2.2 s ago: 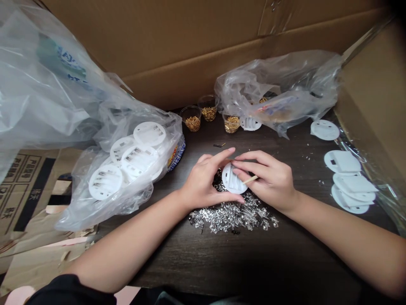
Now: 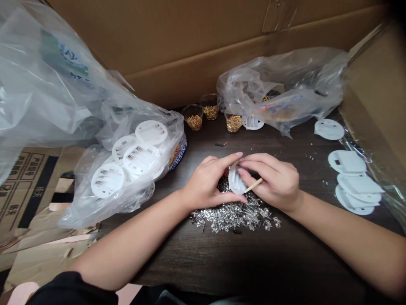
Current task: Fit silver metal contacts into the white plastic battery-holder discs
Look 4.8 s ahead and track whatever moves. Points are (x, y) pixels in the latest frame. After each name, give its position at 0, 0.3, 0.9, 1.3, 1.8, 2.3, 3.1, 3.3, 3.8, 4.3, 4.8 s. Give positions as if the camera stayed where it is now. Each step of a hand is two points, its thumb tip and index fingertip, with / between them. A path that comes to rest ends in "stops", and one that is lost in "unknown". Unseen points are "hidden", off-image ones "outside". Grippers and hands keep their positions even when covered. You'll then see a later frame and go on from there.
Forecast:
thin wooden stick: (253, 186) (252, 188) (255, 192) (251, 194) (264, 187) (266, 186) (262, 192) (262, 188) (285, 155) (284, 176) (279, 173)
small silver metal contact: hidden hidden hidden hidden hidden (236, 166) (234, 166) (233, 164) (246, 157) (243, 170) (242, 168)
left hand: (248, 209)/(243, 153) (248, 211)/(245, 154) (248, 209)/(246, 157) (248, 210)/(246, 157) (247, 216)/(243, 154) (245, 211)/(241, 154) (244, 212)/(236, 153) (245, 208)/(237, 152) (247, 206)/(234, 155) (248, 209)/(244, 175) (246, 203)/(241, 173)
right hand: (242, 171)/(241, 168) (241, 174)/(239, 171) (242, 175)/(239, 171) (240, 177)/(238, 175) (242, 173)/(241, 170) (241, 174)/(240, 173) (240, 179)/(238, 177) (239, 177)/(237, 175) (246, 161)/(245, 159) (245, 174)/(243, 171) (246, 169)/(244, 166)

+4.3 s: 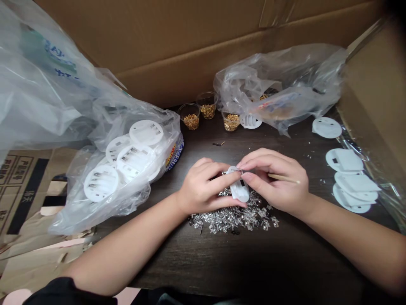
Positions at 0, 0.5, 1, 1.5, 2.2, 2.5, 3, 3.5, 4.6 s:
white plastic battery-holder disc: (238, 185) (236, 181) (211, 147) (212, 150) (212, 152) (214, 154) (216, 155) (235, 176) (245, 204)
thin wooden stick: (282, 178) (277, 174) (254, 150) (243, 188) (258, 173) (242, 175) (253, 175) (299, 202) (266, 210)
small silver metal contact: (240, 171) (240, 169) hidden hidden hidden hidden hidden (252, 183) (244, 188)
left hand: (246, 211)/(242, 176) (244, 204)/(238, 174) (216, 150)/(209, 141) (215, 152)/(210, 144) (216, 152)/(211, 147) (218, 155)/(214, 148) (220, 158)/(215, 148) (239, 201)/(226, 148) (244, 234)/(244, 179)
right hand: (243, 175)/(241, 172) (243, 170)/(242, 167) (247, 152)/(244, 148) (248, 189)/(246, 190) (250, 177)/(248, 178) (238, 178)/(233, 171) (243, 175)/(241, 174) (253, 186)/(251, 181) (247, 192)/(244, 186)

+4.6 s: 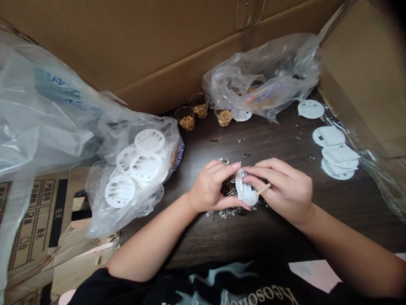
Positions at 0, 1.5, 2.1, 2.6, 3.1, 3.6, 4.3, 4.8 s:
white plastic battery-holder disc: (246, 187) (247, 187) (245, 187) (243, 176) (230, 160) (229, 161) (230, 163) (230, 165)
thin wooden stick: (264, 189) (260, 192) (258, 194) (258, 177) (242, 161) (239, 161) (241, 164) (243, 169)
small silver metal contact: (244, 175) (243, 174) (241, 168) (239, 163) hidden hidden hidden hidden
left hand: (249, 212)/(242, 167) (250, 215)/(239, 163) (250, 211)/(241, 162) (247, 202)/(229, 153) (234, 182)/(223, 150) (233, 179)/(226, 151) (234, 179)/(226, 153) (233, 180)/(226, 155)
right hand: (247, 178)/(243, 172) (248, 178)/(243, 174) (247, 180)/(242, 182) (243, 167)/(240, 163) (230, 153)/(229, 151) (232, 154)/(230, 153) (232, 157)/(231, 157) (232, 158)/(235, 163)

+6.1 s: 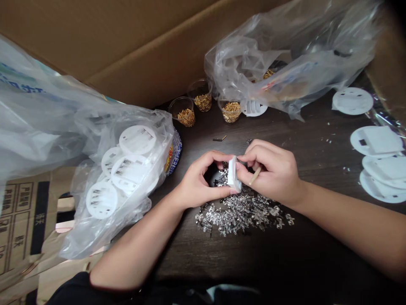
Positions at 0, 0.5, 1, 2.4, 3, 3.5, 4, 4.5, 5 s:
white plastic battery-holder disc: (234, 174) (234, 173) (233, 174) (218, 170) (217, 174) (222, 175) stops
thin wooden stick: (255, 176) (255, 174) (255, 177) (258, 190) (243, 207) (239, 214) (243, 218) (238, 221) (235, 221)
small silver metal contact: hidden hidden (235, 159) (230, 169) (221, 176) (221, 183) stops
left hand: (237, 196)/(233, 161) (237, 195)/(234, 159) (234, 195)/(232, 162) (205, 169)/(225, 169) (204, 155)/(217, 179) (213, 157)/(218, 183) (209, 161)/(215, 183) (208, 163)/(215, 184) (210, 164)/(214, 186)
right hand: (238, 163)/(244, 168) (238, 163)/(242, 167) (237, 163)/(241, 170) (233, 174)/(231, 170) (229, 186)/(221, 178) (227, 190)/(224, 184) (227, 191)/(225, 186) stops

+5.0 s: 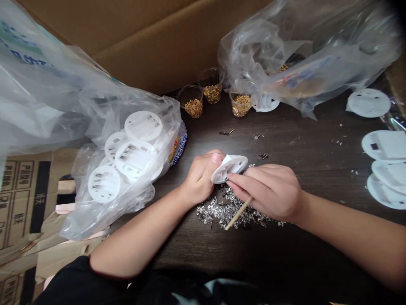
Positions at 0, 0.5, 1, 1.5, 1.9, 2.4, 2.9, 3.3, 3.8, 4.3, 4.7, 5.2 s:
white plastic battery-holder disc: (229, 169) (230, 168) (227, 166) (227, 167) (229, 167) (216, 163) (226, 164) (225, 157) (227, 158) (224, 158) (226, 158) (227, 156)
thin wooden stick: (239, 213) (242, 194) (245, 195) (242, 194) (239, 197) (247, 161) (248, 149) (238, 69) (245, 117) (246, 124) (249, 122) (263, 132)
left hand: (218, 154)/(219, 178) (221, 156)/(225, 178) (217, 152)/(220, 178) (216, 154)/(220, 179) (218, 154)/(223, 178) (200, 177)/(225, 162) (221, 155)/(232, 146) (216, 144)/(229, 143) (217, 145)/(230, 146) (217, 145)/(229, 147) (218, 146)/(230, 147) (219, 149)/(226, 147)
right hand: (233, 184)/(231, 180) (232, 179)/(230, 180) (231, 179)/(228, 178) (231, 178)/(228, 178) (234, 179)/(229, 176) (227, 167)/(232, 157) (230, 159)/(231, 155) (227, 42)/(229, 94) (233, 80)/(234, 129) (249, 88)/(230, 127) (273, 73)/(219, 114) (231, 142)/(238, 145)

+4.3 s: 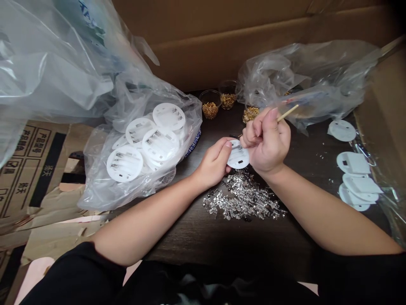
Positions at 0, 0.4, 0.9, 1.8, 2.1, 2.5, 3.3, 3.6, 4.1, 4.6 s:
thin wooden stick: (270, 125) (273, 123) (274, 136) (269, 147) (269, 142) (271, 122) (269, 138) (268, 135) (273, 135) (280, 129)
left hand: (234, 141)/(241, 146) (235, 142)/(242, 146) (237, 144)/(239, 145) (238, 153)/(241, 148) (236, 147)/(238, 147) (232, 141)/(235, 145) stops
right hand: (283, 98)/(252, 127) (303, 91)/(246, 115) (247, 140)/(249, 145) (249, 152)/(246, 150) (249, 143)/(251, 143) (289, 70)/(270, 128) (271, 104)/(263, 147) (260, 109)/(262, 145) (269, 110)/(269, 145) (278, 97)/(273, 131)

